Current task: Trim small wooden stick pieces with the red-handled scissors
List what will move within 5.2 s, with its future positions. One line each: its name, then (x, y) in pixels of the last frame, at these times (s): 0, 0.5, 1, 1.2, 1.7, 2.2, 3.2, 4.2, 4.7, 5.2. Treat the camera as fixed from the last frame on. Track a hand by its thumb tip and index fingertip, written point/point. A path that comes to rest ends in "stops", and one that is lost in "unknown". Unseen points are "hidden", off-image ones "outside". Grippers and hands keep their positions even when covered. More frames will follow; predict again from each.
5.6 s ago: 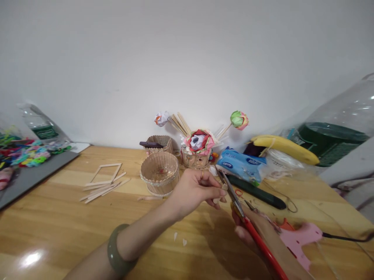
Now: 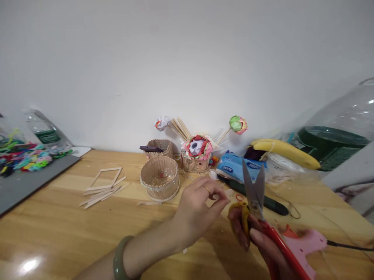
scissors with red and yellow handles: (259, 218) (247, 221) (246, 223) (245, 224) (246, 222) (246, 222) (257, 211) stops
small flat wooden stick piece: (229, 199) (231, 199) (231, 200) (231, 201) (226, 200) (220, 198) (227, 201) (225, 204) (220, 194) hidden
left hand: (229, 198)/(227, 205) (236, 200)/(228, 197) (241, 199)/(226, 199) (240, 202)/(224, 199) (234, 201)/(223, 198) (225, 201)/(219, 196) (234, 198)/(220, 190) (233, 200)/(218, 194) (227, 194)/(216, 188) (223, 191)/(215, 188)
right hand: (245, 224)/(247, 242) (236, 226)/(228, 222) unknown

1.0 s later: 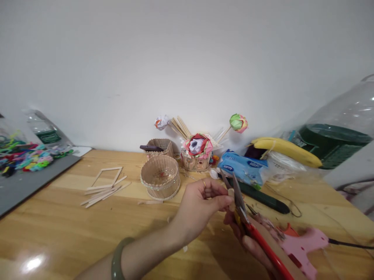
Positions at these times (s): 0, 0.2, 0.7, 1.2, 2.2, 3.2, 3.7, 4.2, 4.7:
scissors with red and yellow handles: (246, 221) (246, 222) (247, 220) (246, 221) (257, 210) stops
small flat wooden stick piece: (231, 198) (231, 199) (226, 199) (220, 197) (228, 199) (225, 202) (220, 193) hidden hidden
left hand: (241, 198)/(226, 197) (241, 200)/(225, 198) (234, 200)/(223, 196) (226, 199)/(219, 194) (234, 196)/(221, 188) (233, 199)/(219, 192) (227, 192)/(217, 187) (223, 189)/(215, 186) (223, 189)/(215, 185)

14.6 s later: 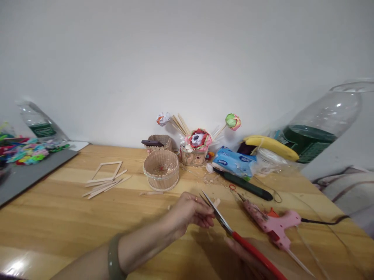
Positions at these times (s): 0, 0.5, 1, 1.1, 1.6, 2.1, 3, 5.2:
scissors with red and yellow handles: hidden hidden (239, 201) (247, 193) (235, 180) (242, 182) (237, 182) hidden
small flat wooden stick piece: (216, 204) (210, 203) (203, 201) (206, 198) (210, 191) (214, 190) (211, 187) (205, 171)
left hand: (215, 212)/(214, 216) (208, 208)/(209, 209) (211, 203)/(207, 208) (213, 198)/(208, 204) (207, 196)/(209, 198) (216, 189)/(212, 188) (212, 189)/(210, 189) (207, 171)/(204, 173)

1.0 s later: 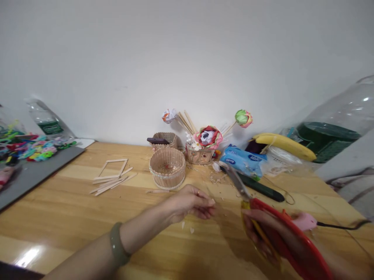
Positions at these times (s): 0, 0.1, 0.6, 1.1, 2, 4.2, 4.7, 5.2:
scissors with red and yellow handles: (250, 203) (260, 195) (248, 181) (256, 183) (249, 182) hidden (233, 200) (233, 200)
small flat wooden stick piece: (212, 202) (216, 199) (220, 192) (225, 190) (221, 188) (216, 171) stops
left hand: (221, 204)/(217, 209) (224, 199)/(218, 206) (217, 196)/(220, 199) (226, 189)/(222, 188) (223, 190)/(220, 190) (218, 171)/(215, 173) stops
right hand: (246, 208)/(246, 219) (235, 205)/(237, 210) (222, 187)/(227, 193) (228, 185)/(231, 191) (230, 184)/(234, 189) unknown

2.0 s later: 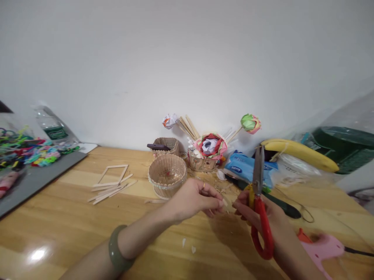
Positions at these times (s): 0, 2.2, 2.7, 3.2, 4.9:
scissors with red and yellow handles: (258, 198) hidden (240, 219) stops
small flat wooden stick piece: (225, 204) (219, 185) (220, 185) (219, 185) (216, 187)
left hand: (228, 207)/(224, 206) (222, 186)/(217, 188) (223, 185)/(217, 188) (222, 186)/(217, 187) (219, 185)/(215, 188)

